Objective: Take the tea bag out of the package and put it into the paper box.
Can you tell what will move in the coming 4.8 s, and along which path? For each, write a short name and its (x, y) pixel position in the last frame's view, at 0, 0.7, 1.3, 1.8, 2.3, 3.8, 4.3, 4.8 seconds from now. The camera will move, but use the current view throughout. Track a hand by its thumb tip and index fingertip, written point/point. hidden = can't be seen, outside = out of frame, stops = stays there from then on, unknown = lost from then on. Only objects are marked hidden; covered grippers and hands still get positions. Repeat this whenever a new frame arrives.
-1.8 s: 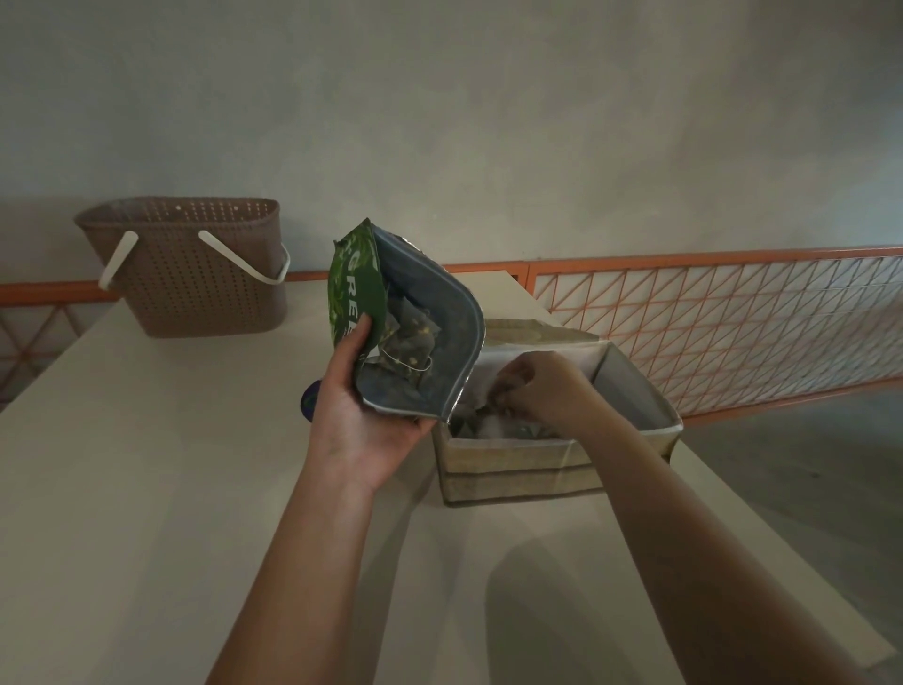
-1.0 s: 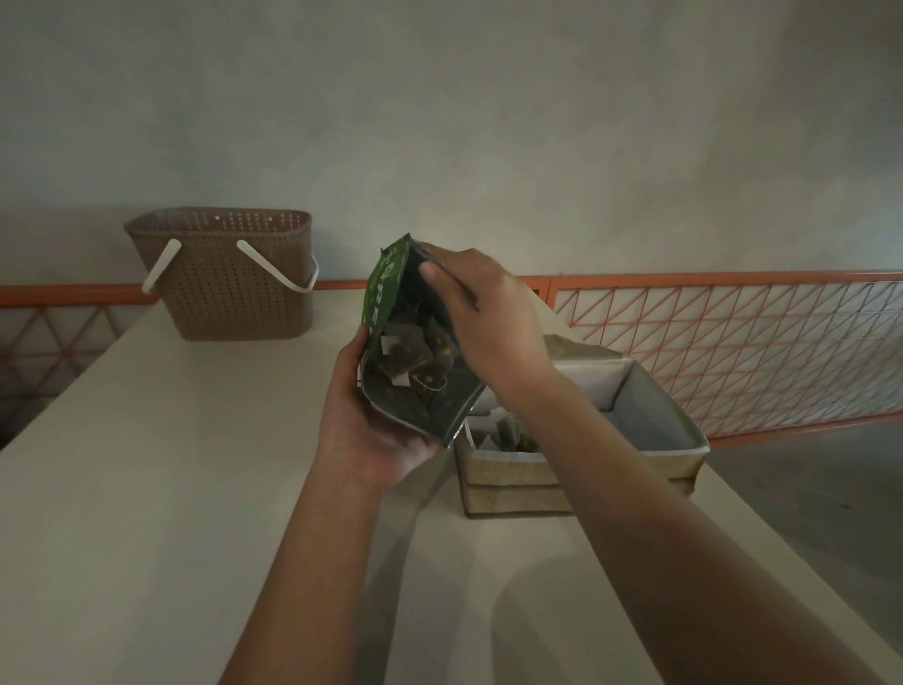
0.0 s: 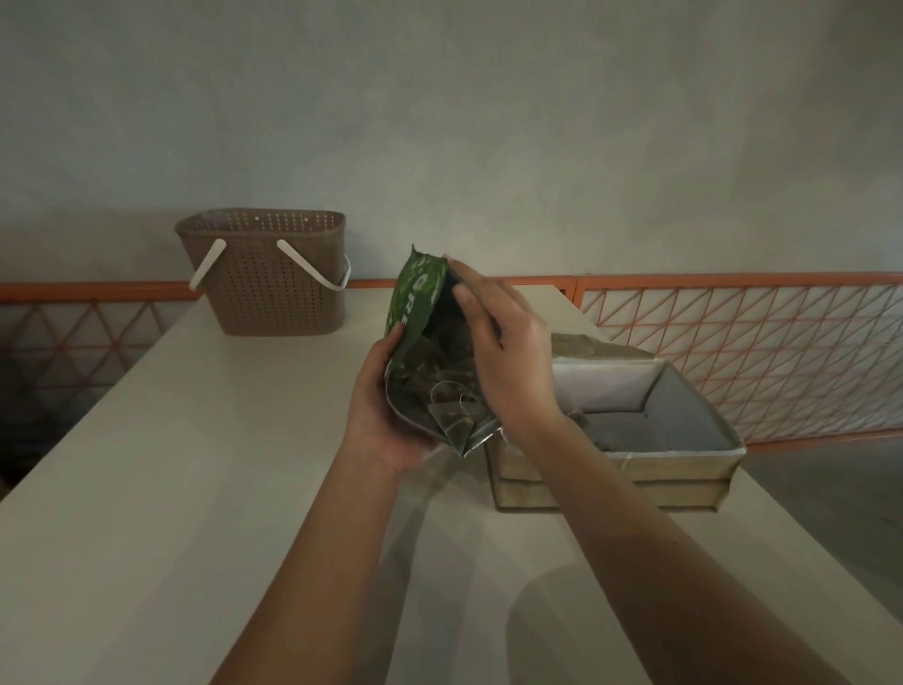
green tea pouch: (430, 353) (461, 332) (469, 337) stops
pyramid tea bag: hidden (479, 391) (598, 363) hidden hidden hidden hidden hidden
pyramid tea bag: hidden hidden hidden hidden (466, 383) (493, 396) (487, 391) (624, 357)
left hand: (408, 326)/(466, 333) (420, 318)/(466, 323) (435, 328)/(479, 326) (428, 332)/(474, 330) (433, 334)/(478, 334) (431, 334)/(478, 336) (434, 334)/(483, 337) (440, 334)/(482, 329)
right hand: (465, 289)/(456, 256) (472, 385)/(480, 387) (624, 350)/(625, 331) (491, 378)/(493, 366) (484, 378)/(488, 375) (529, 388)/(532, 376) (511, 393)/(506, 391) (643, 351)/(631, 349)

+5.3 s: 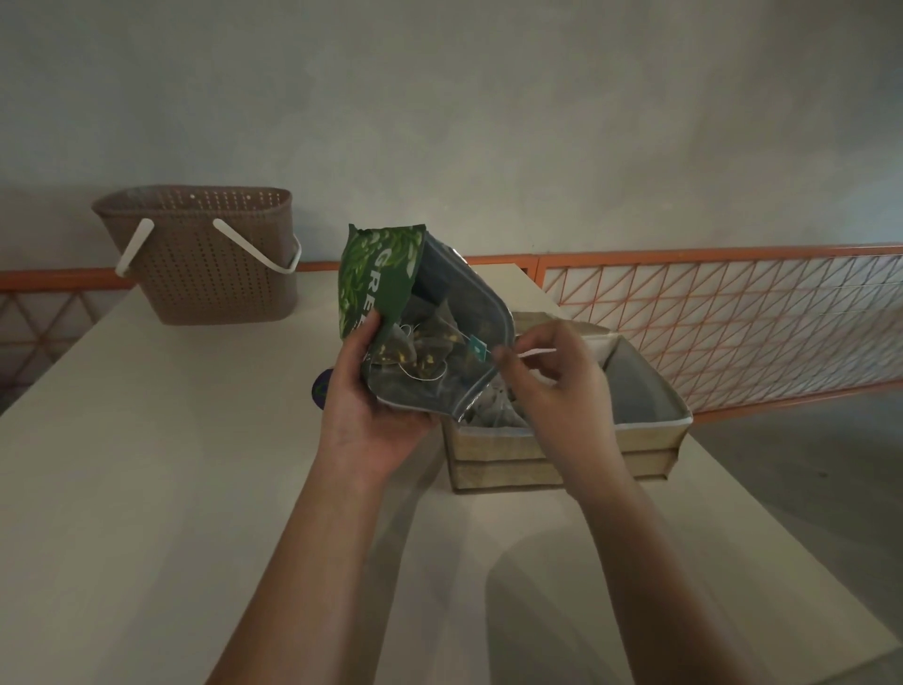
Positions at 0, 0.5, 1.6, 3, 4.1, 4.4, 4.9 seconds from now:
pyramid tea bag: hidden hidden hidden (387, 359) (654, 294) hidden hidden
left hand: (387, 314)/(441, 313) (387, 312)/(435, 305) (389, 311)/(430, 305) (378, 318)/(418, 306) (381, 312)/(422, 301) (384, 312)/(434, 305) (386, 314)/(435, 308)
right hand: (498, 345)/(509, 345) (488, 311)/(486, 302) (563, 309)/(566, 289) (365, 354)/(380, 347) (637, 303)/(640, 281) (530, 362)/(541, 335) (451, 357)/(469, 327)

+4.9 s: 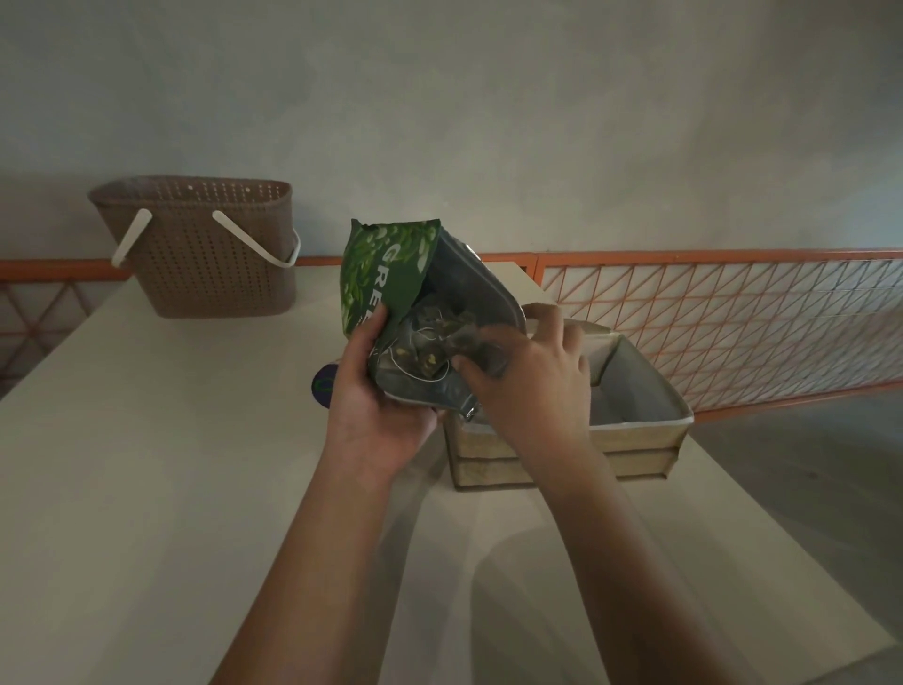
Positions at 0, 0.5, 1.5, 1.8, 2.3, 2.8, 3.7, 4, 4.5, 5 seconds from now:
pyramid tea bag: hidden hidden (482, 341) (487, 340) (494, 345) (573, 343) hidden hidden hidden hidden
pyramid tea bag: hidden hidden hidden hidden hidden hidden (441, 333) (453, 328) (497, 334) hidden
left hand: (391, 310)/(441, 304) (381, 307)/(434, 306) (386, 310)/(426, 302) (387, 309)/(429, 300) (389, 308)/(429, 300) (386, 312)/(426, 298) (389, 308)/(431, 301) (387, 309)/(426, 299) (389, 310)/(422, 299) (389, 310)/(430, 300)
right hand: (455, 354)/(473, 324) (420, 383)/(433, 371) (540, 319)/(512, 304) (483, 343)/(497, 304) (512, 306)/(507, 353) (556, 295)/(569, 311) (474, 380)/(483, 374) (543, 294)/(550, 302) (634, 230)/(634, 241) (597, 286)/(587, 300)

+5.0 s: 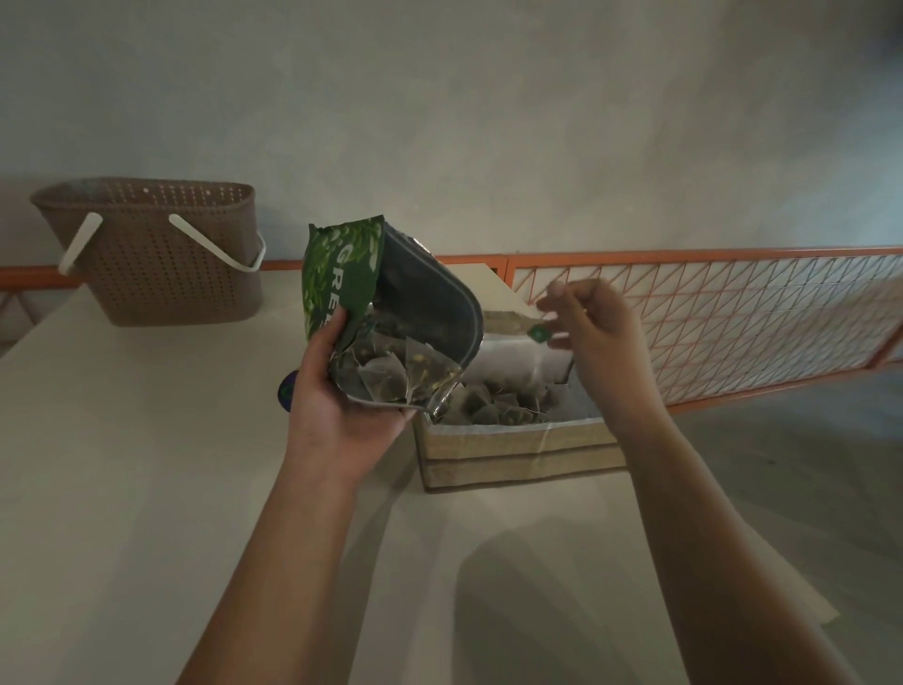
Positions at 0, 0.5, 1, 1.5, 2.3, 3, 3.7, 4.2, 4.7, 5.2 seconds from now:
pyramid tea bag: (429, 370) (429, 368) (536, 293) hidden hidden hidden hidden hidden hidden hidden
pyramid tea bag: hidden hidden (383, 377) (385, 379) (390, 376) (524, 339) hidden hidden hidden hidden
pyramid tea bag: hidden hidden hidden hidden hidden (395, 345) (396, 344) (405, 339) (542, 297) hidden
right hand: (557, 287)/(548, 300) (412, 383)/(429, 345) (522, 302)/(537, 303) (487, 360)/(498, 334) (400, 380)/(393, 366) (523, 332)/(533, 328) (419, 341)/(424, 316) (425, 323)/(429, 318) (572, 282)/(572, 270) (523, 364)/(515, 350)

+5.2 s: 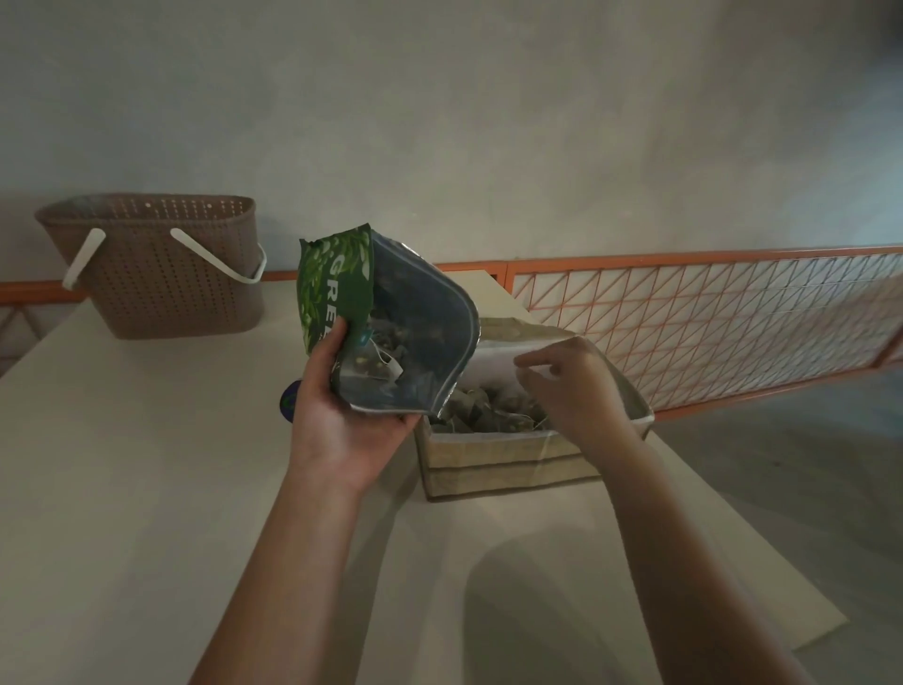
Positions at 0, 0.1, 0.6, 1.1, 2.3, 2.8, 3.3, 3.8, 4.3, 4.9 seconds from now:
green tea pouch: (385, 322) (385, 323) (386, 323) (366, 326) (356, 343) (367, 327) (380, 334) (385, 332) (392, 327) (377, 328)
pyramid tea bag: hidden hidden hidden hidden hidden (374, 381) (510, 329) hidden hidden hidden
pyramid tea bag: hidden hidden hidden hidden hidden hidden hidden (352, 381) (361, 399) (530, 300)
left hand: (351, 323)/(394, 318) (353, 323)/(397, 316) (347, 321)/(394, 317) (317, 309)/(388, 302) (318, 326)/(376, 317) (311, 321)/(380, 314) (327, 324)/(385, 317) (325, 324)/(388, 320) (327, 336)/(389, 333) (320, 332)/(378, 319)
right hand: (523, 370)/(515, 357) (495, 387)/(487, 374) (486, 308)/(481, 294) (417, 282)/(398, 248) (416, 327)/(413, 287) (379, 383)/(383, 374) (523, 315)/(535, 318) (489, 350)/(485, 342) (350, 392)/(375, 397) (515, 296)/(535, 266)

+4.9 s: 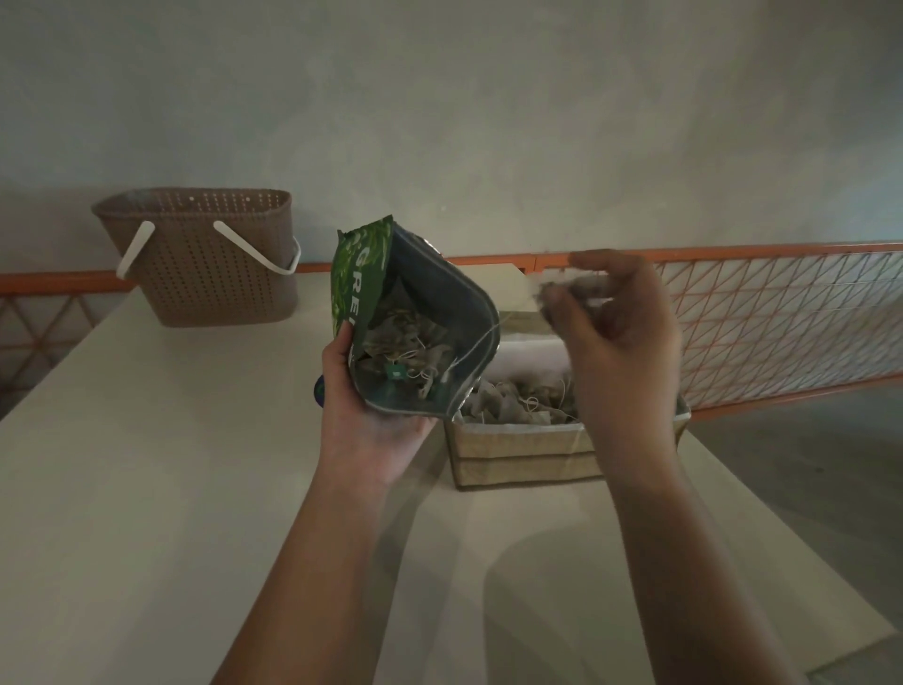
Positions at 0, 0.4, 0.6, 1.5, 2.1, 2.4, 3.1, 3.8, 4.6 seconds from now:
pyramid tea bag: (569, 292) (521, 364) hidden hidden hidden hidden hidden hidden hidden
pyramid tea bag: hidden hidden hidden (420, 360) (471, 316) (547, 351) hidden hidden hidden
pyramid tea bag: hidden hidden hidden hidden (434, 387) (432, 386) (448, 388) (576, 377) hidden
right hand: (553, 288)/(574, 258) (547, 349)/(533, 337) (537, 339)/(525, 320) (433, 335)/(424, 337) (536, 285)/(530, 284) (596, 312)/(592, 308) (419, 388)/(456, 347) (595, 359)/(598, 343) (446, 356)/(436, 350)

